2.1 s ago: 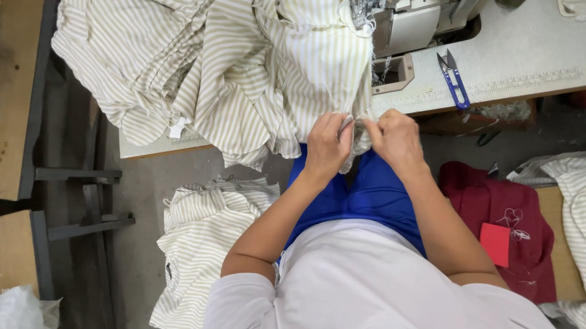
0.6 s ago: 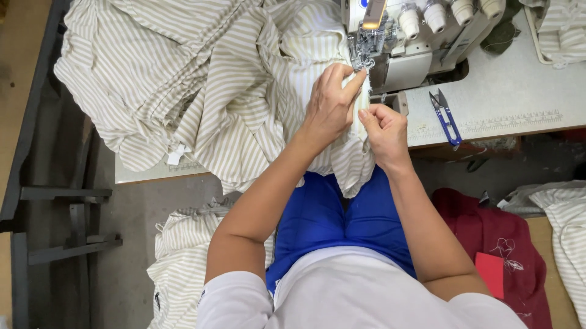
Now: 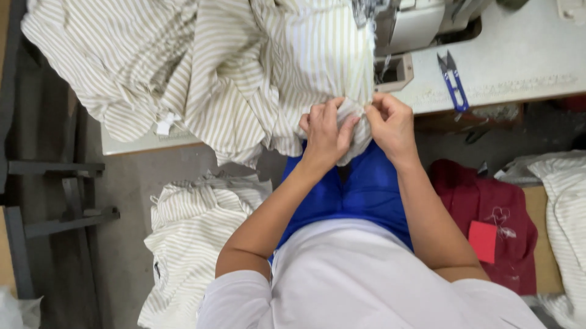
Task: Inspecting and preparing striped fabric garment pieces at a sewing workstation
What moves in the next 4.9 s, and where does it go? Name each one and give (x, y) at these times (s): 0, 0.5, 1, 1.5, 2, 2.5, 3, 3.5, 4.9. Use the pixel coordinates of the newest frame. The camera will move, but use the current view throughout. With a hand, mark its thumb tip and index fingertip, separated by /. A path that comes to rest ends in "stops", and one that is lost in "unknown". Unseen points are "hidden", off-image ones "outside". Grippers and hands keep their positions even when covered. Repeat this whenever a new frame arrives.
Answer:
beige and white striped garment: (307, 73) (309, 89) (309, 88) (308, 91) (306, 91) (306, 88) (287, 80) (288, 68) (297, 54)
left hand: (357, 119)/(344, 102) (334, 126)/(343, 114) (352, 114)/(347, 102) (357, 109)/(353, 109) (359, 110)/(362, 108) (361, 120)/(366, 108) (339, 68)/(339, 46) (332, 47)/(335, 30) (362, 55)/(366, 45)
right hand: (365, 106)/(362, 103) (390, 116)/(392, 120) (375, 100)/(383, 91) (368, 103)/(369, 102) (364, 106)/(366, 103) (366, 105)/(366, 103) (367, 103)/(364, 105) (365, 105)/(365, 111) (374, 60)/(374, 58)

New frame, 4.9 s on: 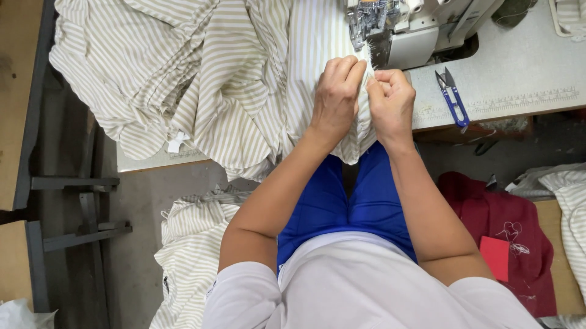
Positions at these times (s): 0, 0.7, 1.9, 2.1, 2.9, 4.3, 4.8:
beige and white striped garment: (298, 78) (296, 72) (292, 81) (309, 90) (300, 100) (292, 93) (279, 70)
left hand: (359, 77)/(362, 69) (355, 68)/(364, 47) (261, 42)/(267, 44) (278, 57)/(284, 41) (356, 115)/(370, 102) (370, 117)/(375, 112) (363, 98)/(364, 99)
right hand: (372, 82)/(372, 79) (372, 72)/(375, 74) (358, 108)/(351, 105) (371, 93)/(376, 90) (371, 112)/(378, 109) (387, 107)/(373, 98) (374, 94)/(368, 89)

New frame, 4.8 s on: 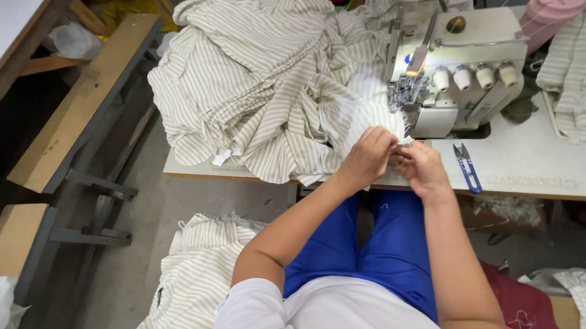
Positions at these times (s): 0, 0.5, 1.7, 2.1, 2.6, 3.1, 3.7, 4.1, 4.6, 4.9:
left hand: (395, 144)/(396, 145) (394, 151)/(391, 155) (394, 138)/(392, 144) (389, 122)/(390, 129) (389, 118)/(396, 119) (393, 113)/(392, 117) (393, 121)/(395, 121) (392, 125)/(393, 122) (380, 117)/(388, 119) (373, 117)/(387, 118)
right hand: (401, 150)/(397, 145) (397, 140)/(395, 147) (401, 132)/(400, 140) (413, 125)/(413, 123) (404, 123)/(401, 115) (414, 106)/(407, 106) (411, 116)/(405, 120) (412, 122)/(402, 122) (418, 116)/(402, 116) (418, 113)/(403, 113)

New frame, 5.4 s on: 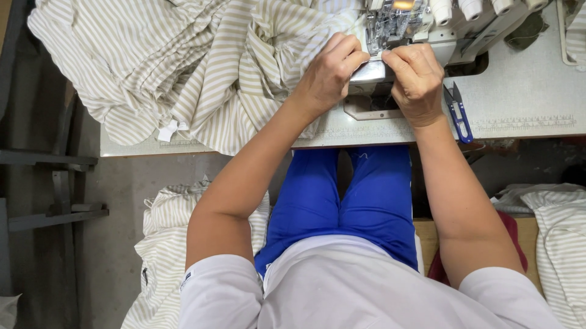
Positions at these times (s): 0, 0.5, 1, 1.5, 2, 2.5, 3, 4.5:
beige and white striped garment: (284, 59) (285, 60) (287, 59) (287, 57) (277, 54) (268, 56) (253, 65) (273, 138)
blue thread snips: (459, 113) (459, 113) (459, 113) (459, 113) (457, 106) (463, 133) (366, 59) (442, 125)
left hand: (349, 61)/(365, 60) (351, 59)/(366, 56) (348, 57)/(368, 53) (347, 49)/(363, 44) (340, 30)/(348, 24) (328, 35)/(335, 30) (303, 40)/(313, 48) (282, 147)/(289, 147)
right hand: (402, 55)/(386, 53) (401, 52)/(389, 50) (397, 52)/(392, 48) (396, 51)/(391, 48) (449, 105)/(458, 95) (466, 142)/(462, 142) (367, 68)/(374, 47) (321, 172)/(318, 168)

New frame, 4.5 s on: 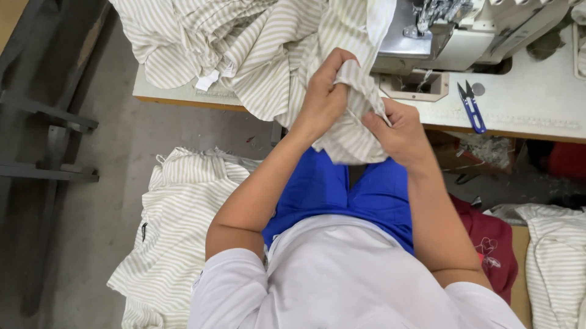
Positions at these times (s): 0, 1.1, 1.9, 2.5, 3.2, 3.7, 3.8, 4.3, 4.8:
beige and white striped garment: (334, 73) (350, 77) (351, 71) (348, 62) (344, 70) (344, 69) (343, 69) (343, 67) (337, 65)
left hand: (345, 77)/(355, 75) (367, 103)/(365, 84) (359, 105)/(359, 93) (342, 92)/(354, 71) (354, 72)/(357, 52) (358, 81)/(361, 59) (349, 78)/(355, 63) stops
right hand: (368, 117)/(363, 115) (385, 75)/(382, 81) (367, 84)/(367, 86) (382, 64)/(384, 63) (371, 68)/(367, 60) (368, 82)/(366, 66) (362, 92)/(361, 71) (364, 67)/(365, 54) (355, 85)/(355, 73)

